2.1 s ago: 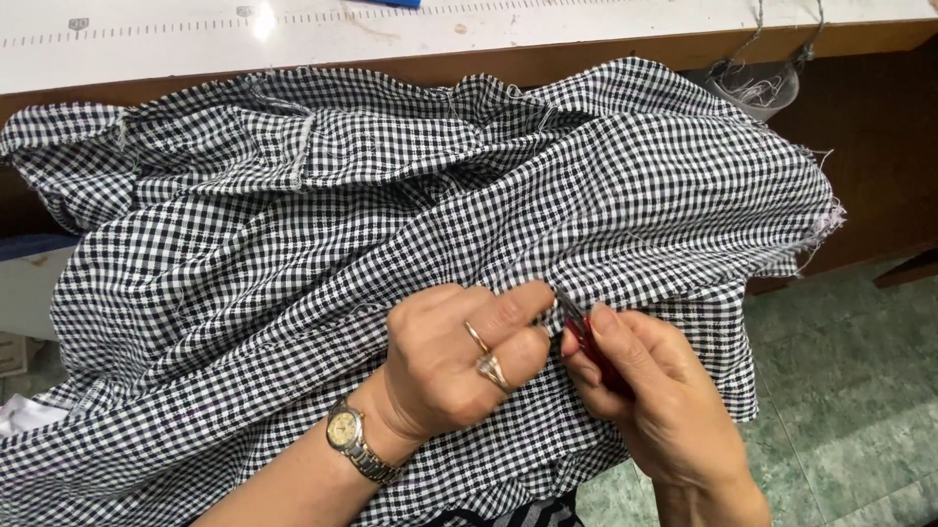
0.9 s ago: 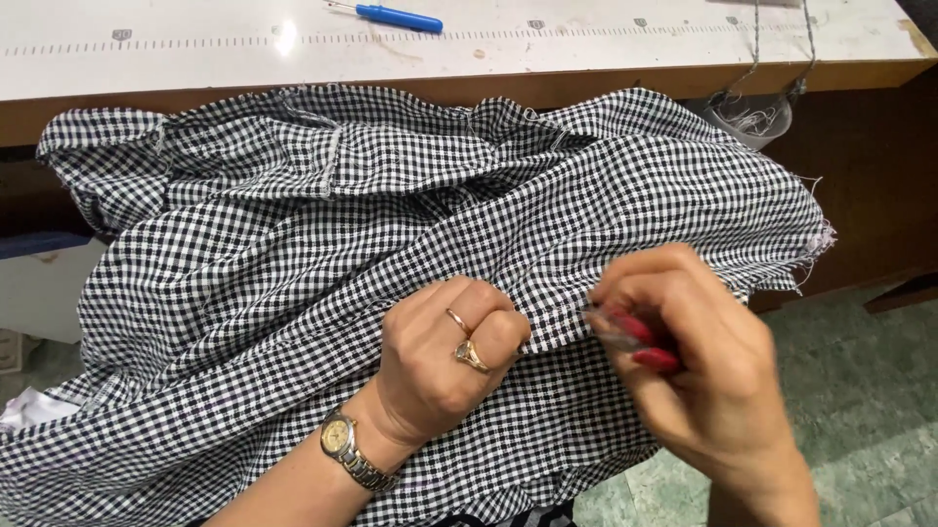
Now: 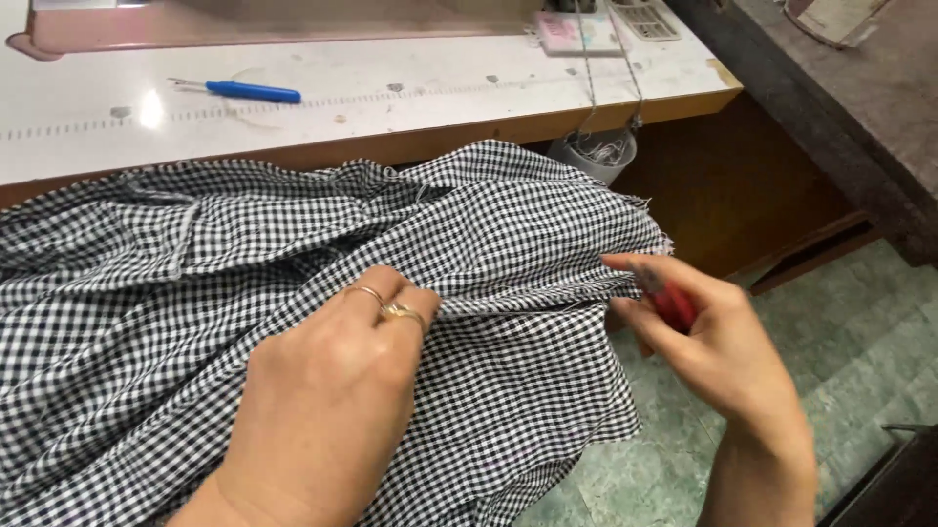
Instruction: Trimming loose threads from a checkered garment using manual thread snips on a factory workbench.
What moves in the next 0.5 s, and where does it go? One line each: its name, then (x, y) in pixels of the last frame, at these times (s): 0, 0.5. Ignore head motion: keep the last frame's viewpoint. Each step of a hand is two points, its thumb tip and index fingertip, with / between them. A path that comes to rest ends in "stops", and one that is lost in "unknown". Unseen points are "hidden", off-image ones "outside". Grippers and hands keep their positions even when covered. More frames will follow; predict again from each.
black-and-white checkered garment: (337, 285) (302, 278)
red thread snips: (667, 299) (675, 238)
left hand: (388, 338)/(420, 310) (424, 341)/(416, 318)
right hand: (616, 306)/(602, 264) (632, 247)/(624, 241)

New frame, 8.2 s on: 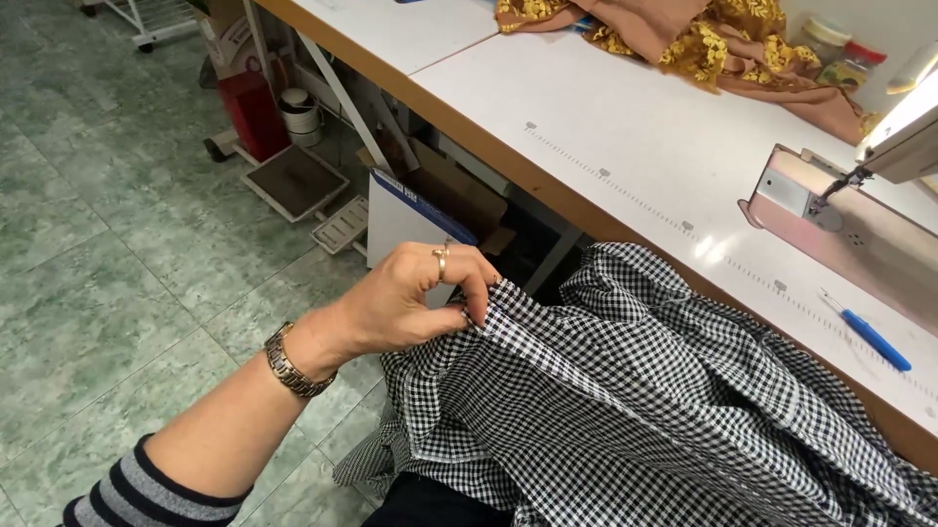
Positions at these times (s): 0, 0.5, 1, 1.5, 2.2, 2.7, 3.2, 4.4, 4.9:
black-and-white checkered garment: (645, 410) (657, 409) (638, 443) (660, 492) outside outside outside outside outside
left hand: (474, 310)/(480, 321) (492, 303)/(500, 283) (403, 255)/(416, 247) (742, 504)/(760, 466) outside outside outside outside outside

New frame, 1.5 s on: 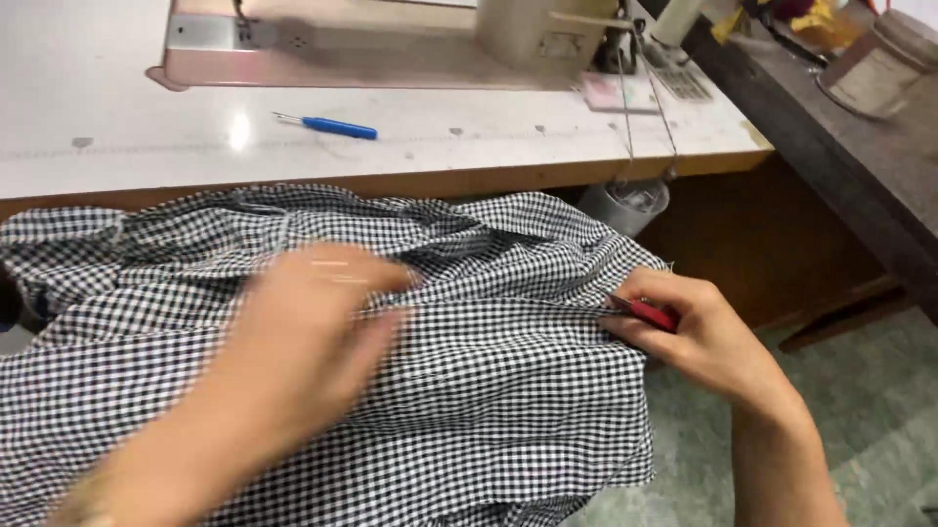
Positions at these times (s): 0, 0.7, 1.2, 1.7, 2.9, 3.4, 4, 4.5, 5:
black-and-white checkered garment: (388, 351) (524, 366) (535, 340) (537, 327) (514, 335) (514, 337) (518, 336) (519, 329) (515, 326)
red thread snips: (649, 313) (787, 410) (810, 444) (682, 436) (631, 431) (580, 399) (608, 484) (630, 405) (598, 412)
left hand: (395, 322)/(400, 281) (537, 346)/(541, 326) (566, 348)/(573, 376) (557, 358)/(564, 394) (493, 353)/(519, 394) (509, 368)/(523, 400) (549, 364)/(561, 350) (555, 335)/(510, 377) (554, 338)/(531, 383)
right hand: (605, 327)/(619, 320) (738, 396)/(741, 390) (763, 414)/(752, 396) (656, 428)/(630, 398) (648, 422)/(594, 402) (548, 395)/(564, 385) (585, 481)/(559, 459) (633, 408)/(594, 397) (588, 419)/(572, 430)

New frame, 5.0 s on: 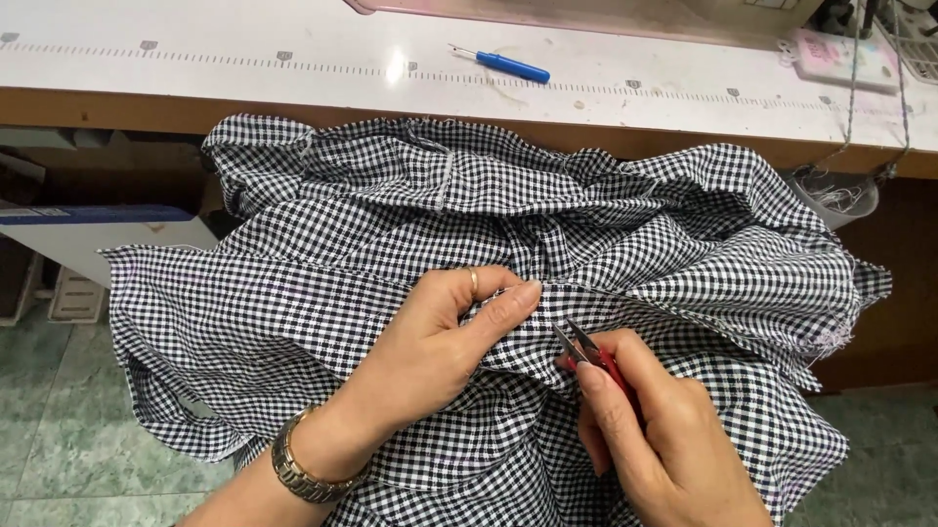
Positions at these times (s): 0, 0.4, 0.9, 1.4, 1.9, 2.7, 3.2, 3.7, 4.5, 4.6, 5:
black-and-white checkered garment: (491, 278) (494, 277) (493, 280) (495, 282) (500, 276) (499, 277) (501, 277) (504, 286) stops
red thread snips: (596, 365) (597, 360) (611, 342) (668, 350) (613, 365) (607, 366) (608, 360) (604, 347) (610, 360) (617, 364) (613, 371)
left hand: (538, 287)/(516, 343) (538, 290)/(528, 340) (539, 294)/(530, 344) (554, 298)/(534, 347) (556, 289)/(551, 339) (554, 293)/(559, 339) (561, 297)/(563, 336) (562, 319)/(555, 313) (572, 301)/(550, 341) (570, 299)/(539, 343) (569, 298)/(538, 345)
right hand: (585, 373)/(568, 387) (588, 366)/(565, 376) (554, 339)/(569, 322) (610, 346)/(618, 349) (636, 352)/(582, 386) (626, 354)/(591, 404) (625, 349)/(597, 403) (624, 340)/(612, 401) (629, 350)/(585, 371) (634, 348)/(590, 376) (631, 344)/(585, 380)

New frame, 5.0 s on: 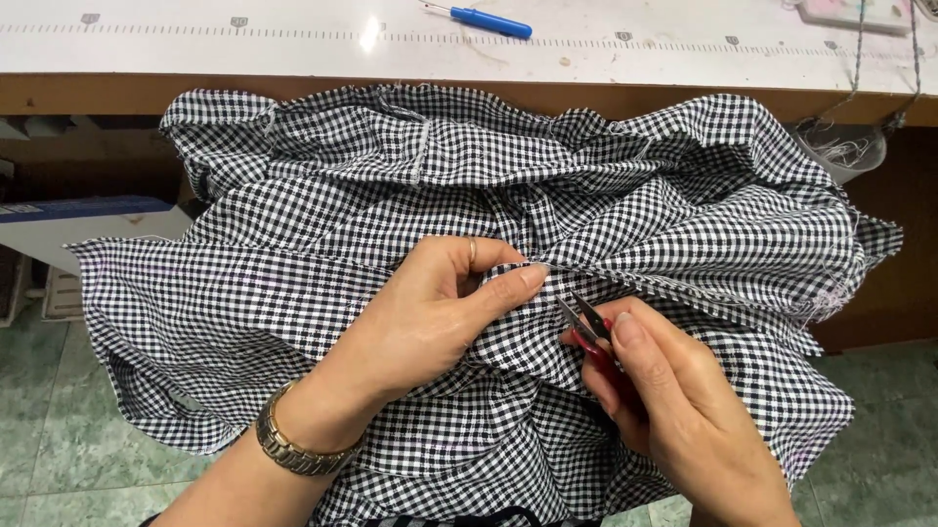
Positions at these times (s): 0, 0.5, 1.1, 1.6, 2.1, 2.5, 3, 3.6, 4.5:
left hand: (547, 268)/(516, 320) (547, 270)/(526, 319) (549, 269)/(524, 317) (550, 268)/(514, 320) (551, 266)/(517, 319) (549, 269)/(522, 319) (559, 283)/(547, 313) (556, 292)/(557, 311) (556, 290)/(560, 306)
right hand: (617, 313)/(571, 353) (619, 315)/(574, 352) (619, 315)/(579, 350) (622, 313)/(579, 351) (624, 314)/(582, 351) (621, 315)/(578, 348) (622, 317)/(578, 339) (616, 325)/(579, 320) (599, 317)/(568, 328)

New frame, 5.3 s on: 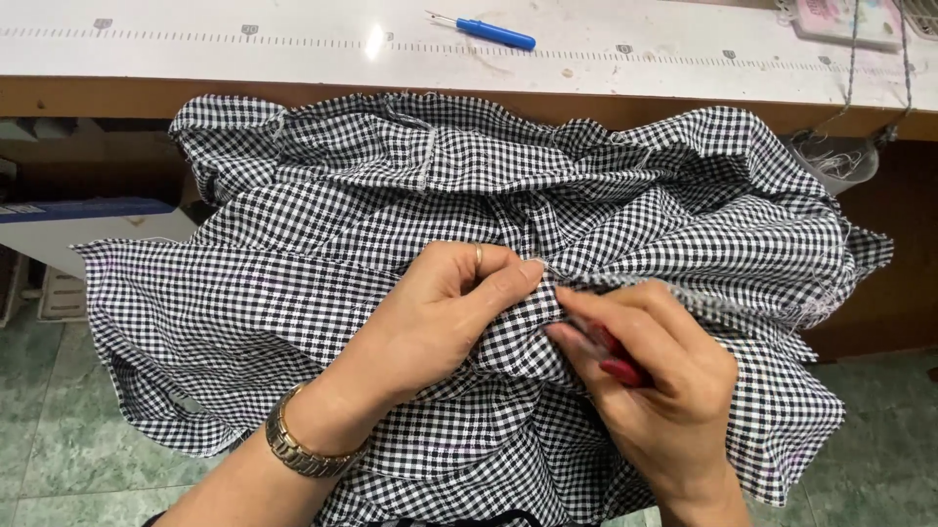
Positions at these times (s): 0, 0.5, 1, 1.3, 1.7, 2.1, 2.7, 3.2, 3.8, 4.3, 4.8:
black-and-white checkered garment: (481, 278) (479, 276) (485, 284) (484, 274) (483, 267) (482, 265) (481, 263) (490, 268) (501, 278) stops
red thread snips: (610, 356) (629, 359) (705, 332) (747, 350) (654, 354) (631, 332) (671, 319) (699, 318) (691, 385) (650, 394) (642, 394)
left hand: (544, 263)/(480, 316) (548, 269)/(498, 322) (582, 324)/(549, 304) (561, 293)/(527, 338) (560, 302)/(529, 347) (560, 305)/(533, 348) (554, 302)/(527, 350) (598, 328)/(619, 339) (560, 309)/(590, 353) (547, 309)/(583, 353) (546, 310)/(579, 354)
right hand: (551, 333)/(563, 299) (580, 326)/(597, 332) (649, 323)/(665, 310) (712, 342)/(690, 319) (603, 334)/(614, 326) (598, 328)/(605, 332) (626, 324)/(627, 329) (651, 318)/(659, 329) (730, 352)/(643, 370) (674, 373)/(626, 408) (670, 374)/(624, 413)

